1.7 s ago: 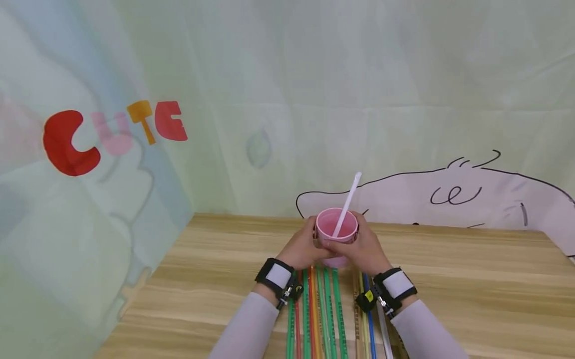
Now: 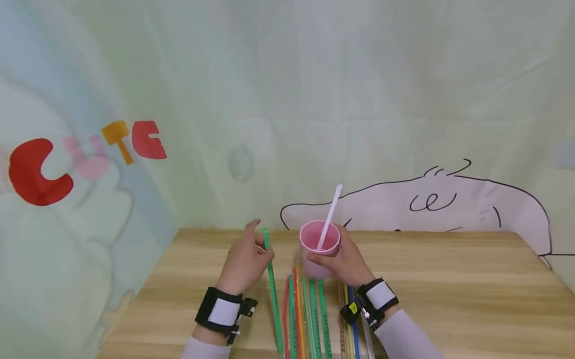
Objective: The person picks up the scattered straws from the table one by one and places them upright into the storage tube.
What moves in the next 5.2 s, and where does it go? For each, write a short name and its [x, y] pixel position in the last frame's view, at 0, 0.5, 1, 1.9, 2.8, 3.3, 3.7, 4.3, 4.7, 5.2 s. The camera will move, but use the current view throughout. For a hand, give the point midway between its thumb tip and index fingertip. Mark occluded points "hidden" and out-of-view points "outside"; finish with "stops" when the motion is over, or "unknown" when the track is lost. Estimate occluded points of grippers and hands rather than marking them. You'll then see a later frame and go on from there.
green wrapped straw: [274, 291] [271, 222] [283, 214] [296, 223] stops
left hand: [256, 234] [237, 184] [250, 188] [301, 232] [319, 239] [316, 238] stops
right hand: [306, 240] [307, 239] [306, 239] [306, 239] [311, 239] [311, 243] [345, 252] [370, 302] [371, 303] [372, 291]

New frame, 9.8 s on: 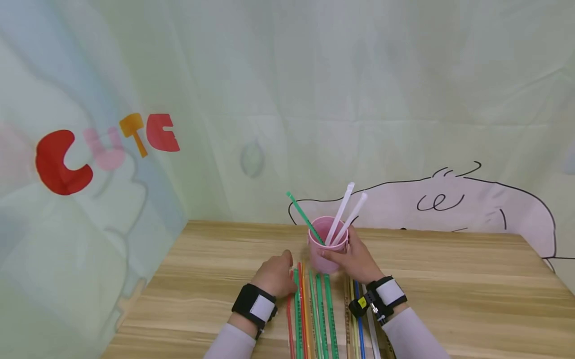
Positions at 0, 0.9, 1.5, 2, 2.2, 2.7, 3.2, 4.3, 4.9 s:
red straw: [290, 321] [272, 289] [280, 217] [296, 213] [300, 218] [300, 221] stops
left hand: [282, 274] [262, 233] [245, 183] [264, 187] [273, 195] [282, 209] [295, 227] [322, 236] [322, 237]

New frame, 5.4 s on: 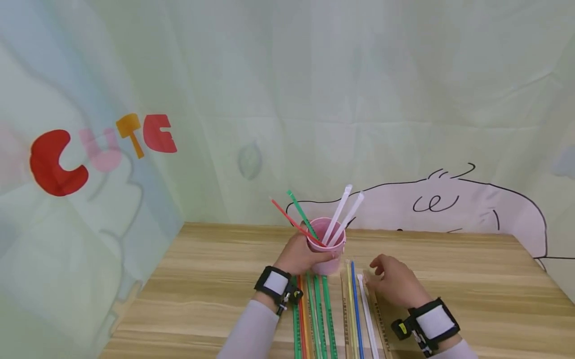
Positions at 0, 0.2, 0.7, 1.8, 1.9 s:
brown paper-wrapped straw: [379, 321] [379, 320] [381, 319] [373, 236] [372, 224]
right hand: [356, 272] [358, 283] [358, 283] [378, 214] [380, 205]

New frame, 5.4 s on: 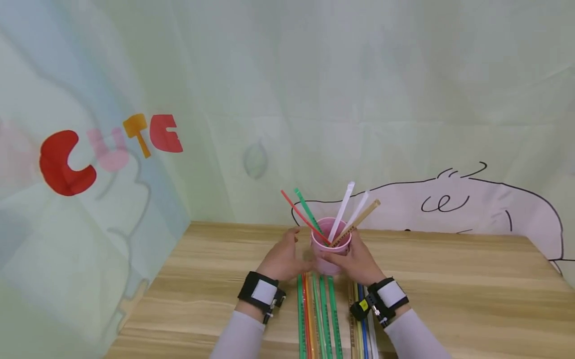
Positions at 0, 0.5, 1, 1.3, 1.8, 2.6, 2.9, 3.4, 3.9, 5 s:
green wrapped straw: [301, 321] [301, 322] [295, 317] [286, 302] [281, 250] [304, 227] [307, 224] stops
left hand: [296, 246] [290, 268] [287, 263] [272, 244] [250, 209] [280, 208] [285, 206] [304, 221] [326, 235] [326, 237]
right hand: [314, 238] [315, 238] [315, 238] [315, 238] [315, 238] [315, 238] [315, 238] [315, 238] [319, 238] [335, 246]

